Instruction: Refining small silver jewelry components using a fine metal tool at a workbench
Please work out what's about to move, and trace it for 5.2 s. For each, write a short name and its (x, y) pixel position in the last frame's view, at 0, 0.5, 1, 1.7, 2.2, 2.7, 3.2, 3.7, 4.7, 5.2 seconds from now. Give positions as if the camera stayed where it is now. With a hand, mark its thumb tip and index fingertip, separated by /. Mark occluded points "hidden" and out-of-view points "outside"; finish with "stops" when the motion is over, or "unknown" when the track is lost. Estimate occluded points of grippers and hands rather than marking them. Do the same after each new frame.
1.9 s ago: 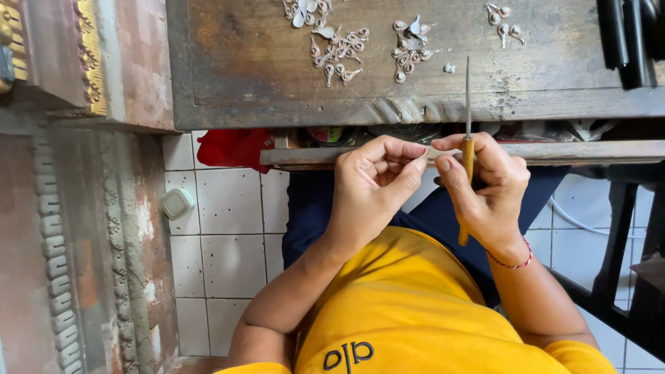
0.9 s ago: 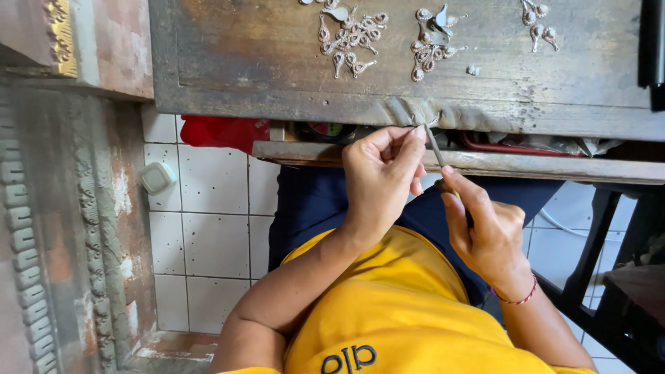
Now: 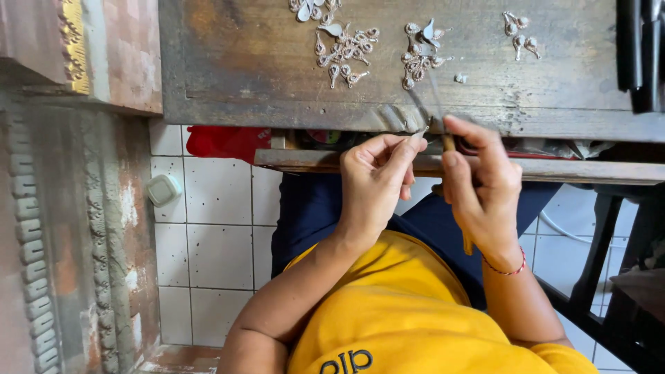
needle file with wooden handle: (450, 151) (496, 158) (494, 160) (496, 159) (469, 161) (451, 193) (457, 178) (435, 162) (438, 159) (496, 173)
small silver teardrop jewelry piece: (423, 132) (444, 171) (441, 172) (445, 172) (417, 135) (414, 133) (416, 133) (417, 132) (418, 130) (443, 176)
left hand: (416, 146)/(425, 147) (441, 179)/(445, 165) (445, 182)/(439, 164) (441, 179)/(438, 166) (417, 141)/(415, 139) (413, 140)/(413, 140) (413, 141)/(417, 144) (410, 140)/(414, 145) (410, 138)/(413, 147) (438, 189)/(434, 183)
right hand: (452, 152)/(444, 122) (460, 163)/(451, 164) (460, 164)/(454, 155) (459, 167)/(456, 165) (448, 173)/(482, 123) (441, 198)/(433, 172) (459, 191)/(448, 162) (435, 166)/(428, 145) (441, 170)/(432, 148) (458, 172)/(458, 160)

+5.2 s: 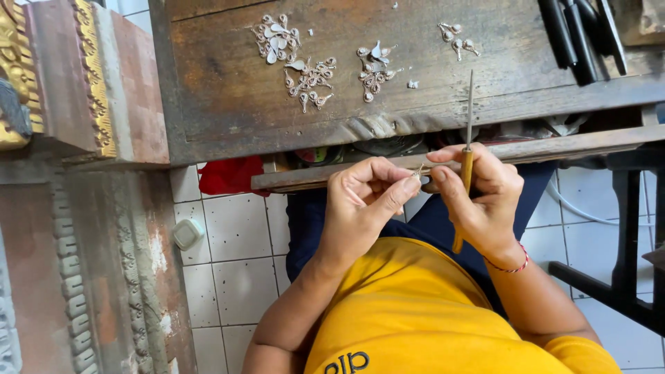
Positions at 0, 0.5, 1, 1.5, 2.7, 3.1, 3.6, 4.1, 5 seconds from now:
needle file with wooden handle: (467, 162) (466, 168) (454, 161) (447, 156) (456, 160) (448, 165) (438, 171) (421, 184) (412, 154)
small silver teardrop jewelry piece: (419, 172) (422, 180) (416, 177) (410, 162) (412, 171) (404, 168) (377, 138) (380, 139) (378, 134)
left hand: (415, 185)/(413, 181) (419, 190)/(416, 183) (409, 178)/(417, 169) (403, 168)/(409, 163) (407, 179)/(412, 168) (399, 169)/(394, 161) (375, 143)/(373, 148) (375, 146)/(377, 160) (372, 141)/(373, 156)
right hand: (433, 167)/(431, 156) (432, 172)/(431, 165) (424, 170)/(424, 165) (423, 160)/(420, 152) (425, 165)/(425, 162) (416, 168)/(417, 162) (428, 178)/(435, 142) (422, 199)/(416, 174) (418, 162)/(404, 148)

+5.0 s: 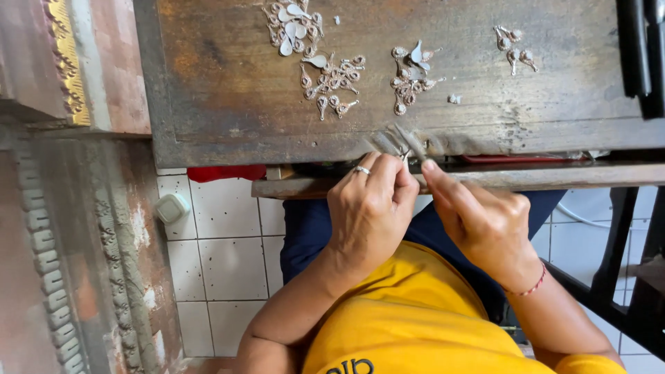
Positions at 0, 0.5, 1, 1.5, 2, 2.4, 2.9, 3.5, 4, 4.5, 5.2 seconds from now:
needle file with wooden handle: (436, 177) (456, 198) (449, 202) (435, 204) (423, 200) (435, 197) (451, 182) (468, 194) (437, 211) (453, 211) (442, 185)
small silver teardrop jewelry piece: (404, 156) (422, 197) (417, 187) (408, 163) (410, 160) (412, 159) (418, 188) (413, 168) (412, 158) stops
left hand: (397, 163)/(396, 181) (418, 204)/(417, 206) (414, 195)/(418, 191) (404, 166)/(404, 174) (406, 164)/(408, 185) (410, 169)/(409, 183) (415, 196)/(415, 204) (413, 175)/(408, 185) (410, 170)/(408, 182) (411, 171)/(404, 184) (403, 171)/(398, 182)
right hand: (442, 186)/(428, 169) (442, 192)/(435, 185) (435, 194)/(429, 190) (434, 214)/(434, 186) (419, 209)/(415, 188) (429, 206)/(420, 182) (426, 191)/(425, 183) (459, 199)/(471, 163) (442, 220)/(432, 198) (454, 222)/(442, 198) (438, 201)/(421, 168)

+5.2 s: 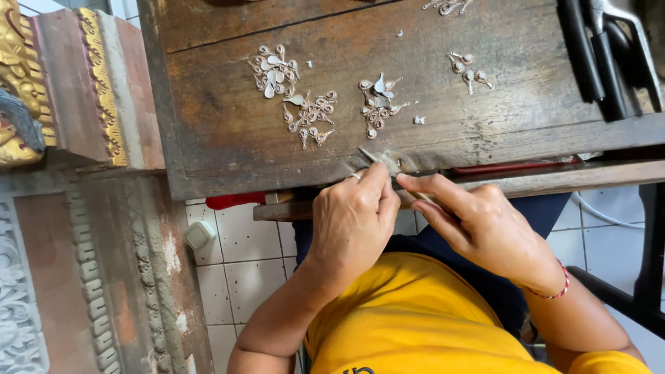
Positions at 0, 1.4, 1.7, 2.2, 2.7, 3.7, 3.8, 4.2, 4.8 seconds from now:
needle file with wooden handle: (421, 196) (434, 208) (439, 206) (418, 223) (406, 209) (432, 205) (429, 216) (428, 200) (427, 224)
small silver teardrop jewelry piece: (391, 172) (400, 195) (390, 177) stops
left hand: (383, 186)/(378, 197) (398, 198)/(401, 204) (391, 183)/(395, 185) (387, 179)/(393, 185) (382, 179)/(388, 186) (387, 177)/(388, 201) (387, 177)/(388, 201) (386, 178)/(381, 201) (383, 183)/(388, 195)
right hand: (418, 211)/(401, 181) (412, 206)/(405, 197) (430, 213)/(443, 176) (424, 230)/(415, 207) (410, 217)/(403, 193) (434, 211)/(425, 187) (433, 223)/(422, 202) (431, 208)/(417, 183) (432, 230)/(421, 209)

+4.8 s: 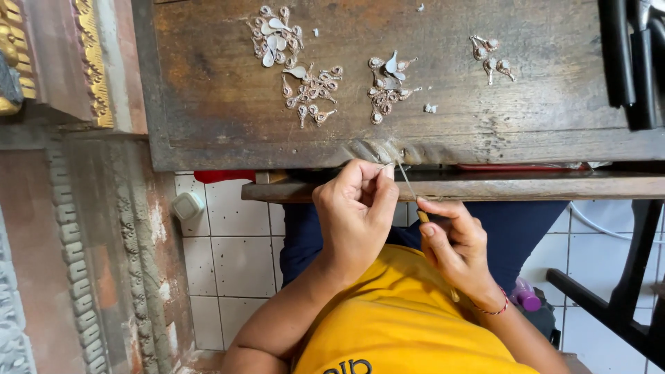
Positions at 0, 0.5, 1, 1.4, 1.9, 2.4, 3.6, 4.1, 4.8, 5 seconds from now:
needle file with wooden handle: (424, 218) (432, 216) (452, 185) (436, 188) (424, 220) (415, 204) (410, 198) (466, 188) (482, 182) (582, 168)
small silver teardrop jewelry piece: (390, 164) (390, 164) (399, 178) (395, 178) (389, 166) (389, 168) (390, 168) (418, 189) (413, 166) (403, 147)
left hand: (384, 172)/(387, 185) (384, 171)/(384, 188) (396, 184)/(395, 191) (392, 183)/(395, 188) (388, 174)/(389, 181) (386, 173)/(386, 183) (385, 173)/(380, 188) (404, 188)/(413, 212) (413, 152)/(422, 148) (402, 132)/(417, 126)
right hand: (428, 225)/(419, 203) (433, 224)/(424, 203) (420, 188)/(420, 172) (416, 193)/(415, 161) (419, 223)/(408, 198) (409, 204)/(397, 183) (401, 202)/(392, 175) (432, 187)/(426, 183) (447, 174)/(446, 154) (553, 152)/(546, 138)

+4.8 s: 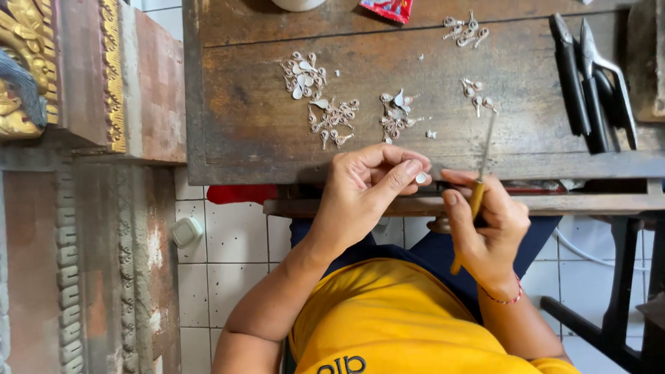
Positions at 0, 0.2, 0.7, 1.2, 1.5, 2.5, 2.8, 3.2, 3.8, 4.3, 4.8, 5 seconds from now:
needle file with wooden handle: (477, 193) (558, 181) (592, 143) (599, 143) (600, 145) (583, 157) (499, 193) (518, 187) (505, 199) (581, 150) (578, 133) (543, 118)
small silver teardrop jewelry piece: (421, 178) (412, 162) (408, 158) (396, 149) (405, 151) (433, 142) (454, 169) (474, 181) (437, 174) hidden hidden hidden
left hand: (421, 166)/(427, 163) (411, 149)/(422, 146) (395, 151)/(420, 138) (384, 141)/(407, 127) (399, 144)/(412, 136) (431, 150)/(424, 134) (449, 174)/(441, 158) (463, 187)/(469, 173) (437, 180)/(438, 172) (366, 109)/(369, 78) (267, 86)/(295, 96) (289, 108)/(309, 112)
right hand: (447, 187)/(446, 171) (533, 169)/(527, 157) (564, 131)/(560, 124) (571, 131)/(561, 131) (571, 134)/(562, 132) (556, 140)/(553, 137) (465, 177)/(475, 164) (483, 182)/(484, 183) (473, 185)/(479, 177) (552, 135)/(554, 130) (548, 127)/(548, 123) (526, 117)/(520, 105)

